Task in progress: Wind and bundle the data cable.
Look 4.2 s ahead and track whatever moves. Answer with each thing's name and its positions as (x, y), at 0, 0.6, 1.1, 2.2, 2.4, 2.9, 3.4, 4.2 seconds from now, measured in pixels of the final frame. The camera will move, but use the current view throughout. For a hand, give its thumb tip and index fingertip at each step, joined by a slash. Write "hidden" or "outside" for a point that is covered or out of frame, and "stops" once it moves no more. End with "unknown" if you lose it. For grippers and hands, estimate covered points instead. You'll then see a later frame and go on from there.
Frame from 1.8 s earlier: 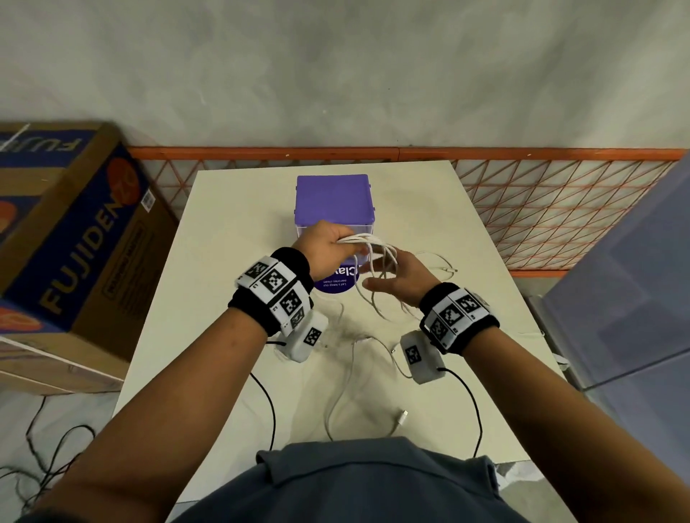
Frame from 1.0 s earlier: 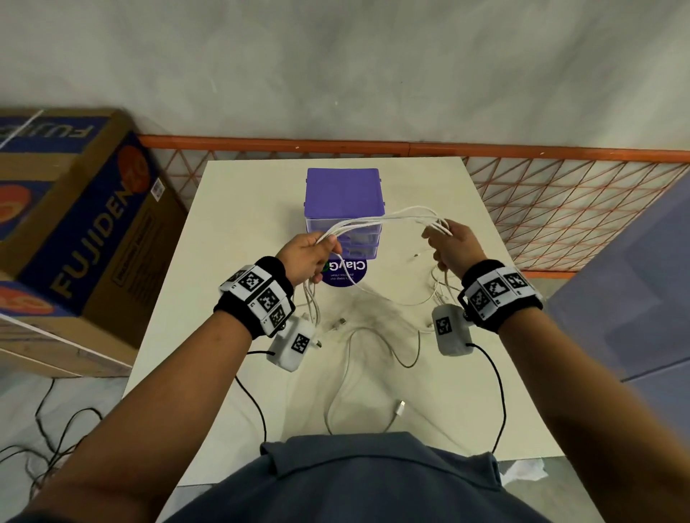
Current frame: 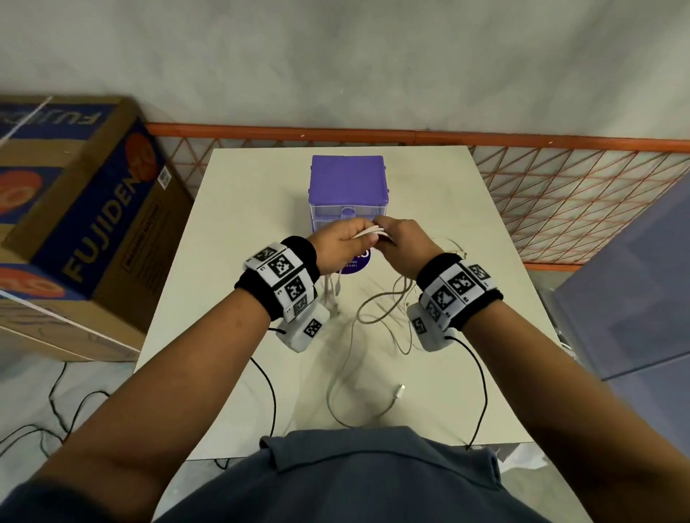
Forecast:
bunch of white USB cables: (373, 234) (388, 236) (365, 240) (366, 220) (367, 222) (373, 219) stops
left hand: (370, 235)/(380, 235) (337, 255)/(342, 270) (351, 253)/(353, 252) (333, 242)/(353, 221) (335, 240)/(349, 221) (326, 207)/(340, 207) (338, 203)/(337, 209) (379, 232)/(376, 226)
right hand: (373, 238)/(367, 237) (429, 240)/(433, 238) (387, 235)/(381, 233) (394, 225)/(392, 237) (394, 223)/(384, 217) (395, 219)/(399, 233) (391, 222)/(395, 233) (389, 216)/(391, 228)

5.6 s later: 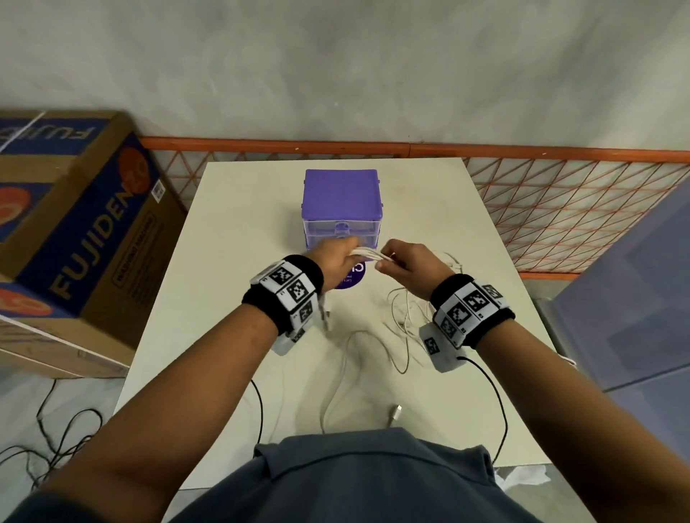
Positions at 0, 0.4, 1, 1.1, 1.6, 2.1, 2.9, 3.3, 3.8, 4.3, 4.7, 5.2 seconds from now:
bunch of white USB cables: (370, 254) (361, 244) (353, 248) (353, 248) (338, 231) (331, 243) (334, 267) (324, 273) (324, 276) (321, 272) (322, 273) (324, 280)
left hand: (361, 255)/(362, 252) (286, 229)/(291, 235) (261, 232)/(270, 237) (261, 232)/(272, 239) (286, 213)/(301, 219) (249, 217)/(262, 223) (246, 266)/(253, 272) (256, 257)/(256, 272) (251, 256)/(265, 273) (245, 258)/(256, 273) (257, 257)/(269, 273) (285, 258)/(289, 275)
right hand: (375, 260)/(379, 264) (439, 274)/(446, 288) (456, 261)/(446, 270) (458, 257)/(448, 265) (364, 286)/(379, 304) (412, 278)/(409, 276) (476, 253)/(462, 254) (459, 260)/(453, 256) (391, 308)/(390, 309) (413, 251)/(406, 251) (398, 270)/(387, 263) (390, 284)/(375, 280)

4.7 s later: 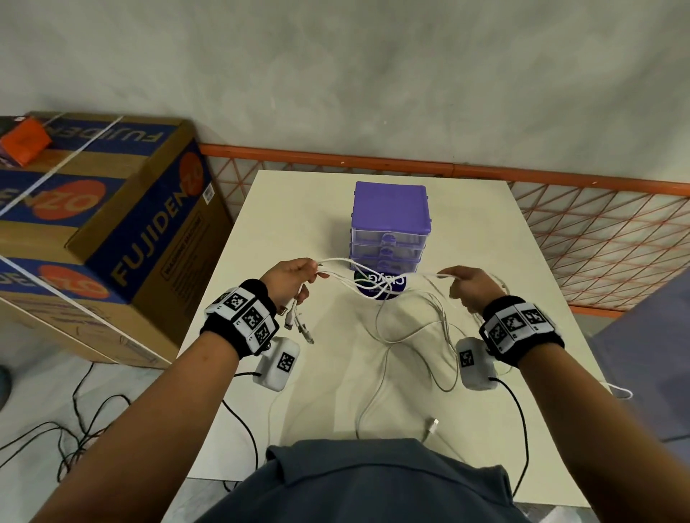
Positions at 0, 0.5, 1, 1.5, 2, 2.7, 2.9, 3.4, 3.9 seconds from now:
left hand: (312, 259)/(323, 275) (340, 262)/(344, 278) (333, 265)/(340, 283) (339, 280)/(351, 281) (350, 288)/(362, 277) (351, 275)/(362, 278) (342, 272)/(352, 276) (333, 267)/(342, 279) (335, 273)/(345, 289)
right hand: (447, 285)/(436, 276) (437, 298)/(422, 293) (480, 257)/(468, 256) (446, 281)/(442, 289) (454, 261)/(449, 267) (484, 251)/(471, 252) (451, 275)/(439, 273) (439, 272)/(440, 278) (461, 254)/(454, 259)

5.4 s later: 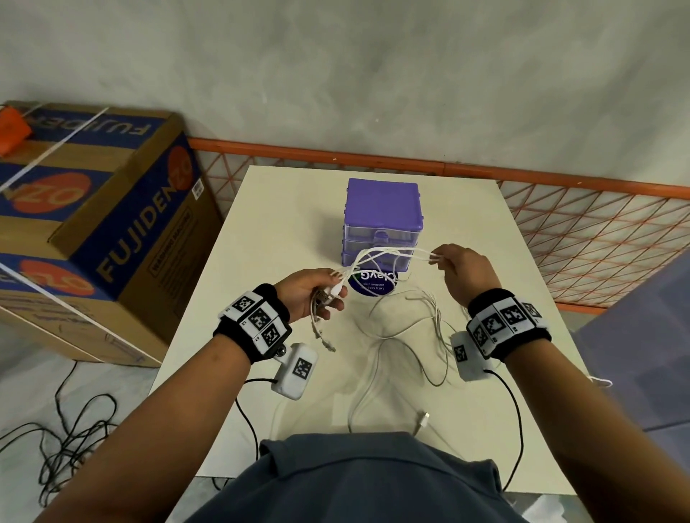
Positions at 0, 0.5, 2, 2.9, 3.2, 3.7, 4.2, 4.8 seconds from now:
bunch of white USB cables: (375, 259) (372, 262) (364, 277) (368, 283) (369, 291) (369, 299) (378, 285) (389, 294)
left hand: (344, 282)/(341, 283) (350, 272)/(354, 286) (358, 250)/(379, 271) (368, 273)/(377, 271) (383, 269)/(386, 279) (370, 280)/(378, 287) (354, 267)/(363, 277) (365, 257)/(373, 271)
right hand: (447, 263)/(431, 260) (424, 261)/(405, 257) (382, 266)/(376, 263) (395, 270)/(381, 268) (393, 281)/(377, 276) (384, 298)/(369, 286) (423, 280)/(411, 286) (439, 268)/(431, 279)

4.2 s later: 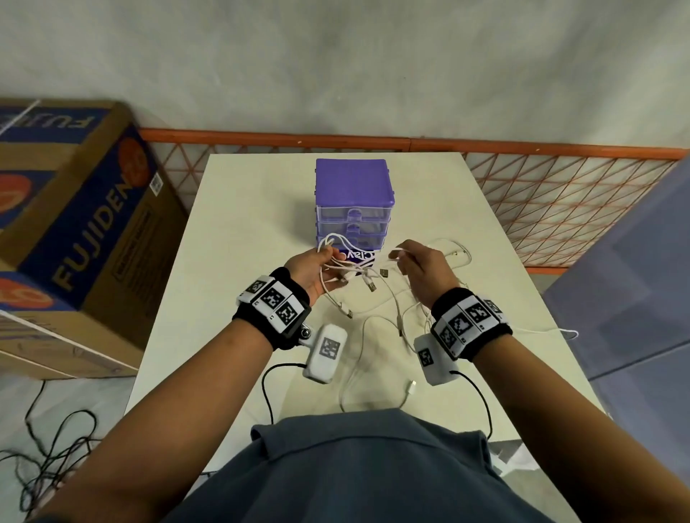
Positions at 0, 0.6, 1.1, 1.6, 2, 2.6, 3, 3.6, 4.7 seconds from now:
bunch of white USB cables: (356, 262) (367, 270) (362, 258) (351, 245) (350, 255) (352, 259) (357, 257) (367, 257) (436, 281)
single white USB cable: (359, 353) (359, 353) (359, 353) (359, 353) (359, 353) (359, 353) (359, 353) (359, 353) (356, 372)
left hand: (330, 247)/(339, 255) (340, 235)/(349, 248) (365, 247)/(369, 262) (323, 228)/(331, 240) (312, 232)/(323, 243) (364, 252)/(366, 263) (353, 264)/(353, 250) (359, 251)/(358, 256) (383, 323)/(382, 320)
right hand: (399, 253)/(388, 260) (413, 239)/(407, 250) (376, 247)/(369, 257) (382, 257)/(394, 268) (430, 277)/(421, 252) (356, 259)/(344, 235) (362, 260)/(356, 255) (383, 255)/(366, 249) (437, 266)/(444, 271)

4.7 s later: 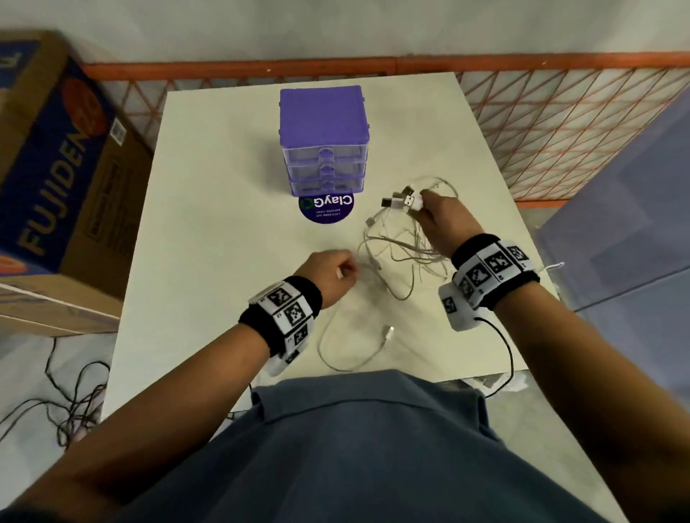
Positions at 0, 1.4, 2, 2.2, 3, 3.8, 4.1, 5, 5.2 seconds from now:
bunch of white USB cables: (410, 224) (419, 209) (399, 187) (389, 183) (384, 191) (388, 178) (379, 194) (405, 194) (413, 192)
single white USB cable: (329, 321) (358, 257) (344, 218) (346, 220) (339, 212) (339, 195) (336, 183) (315, 165) (309, 156)
left hand: (354, 272)/(354, 269) (359, 220)/(361, 218) (347, 164)/(351, 161) (342, 159)/(358, 165) (310, 123)/(328, 124) (296, 121)/(308, 116) (278, 105)/(301, 112) (272, 85)/(287, 85) (272, 63)/(286, 62)
right hand: (411, 209)/(419, 213) (396, 210)/(394, 210) (374, 176)/(371, 173) (372, 179)/(364, 170) (366, 192)/(357, 191) (373, 171)/(369, 177) (351, 193)/(343, 173) (401, 177)/(389, 186) (414, 180)/(404, 187)

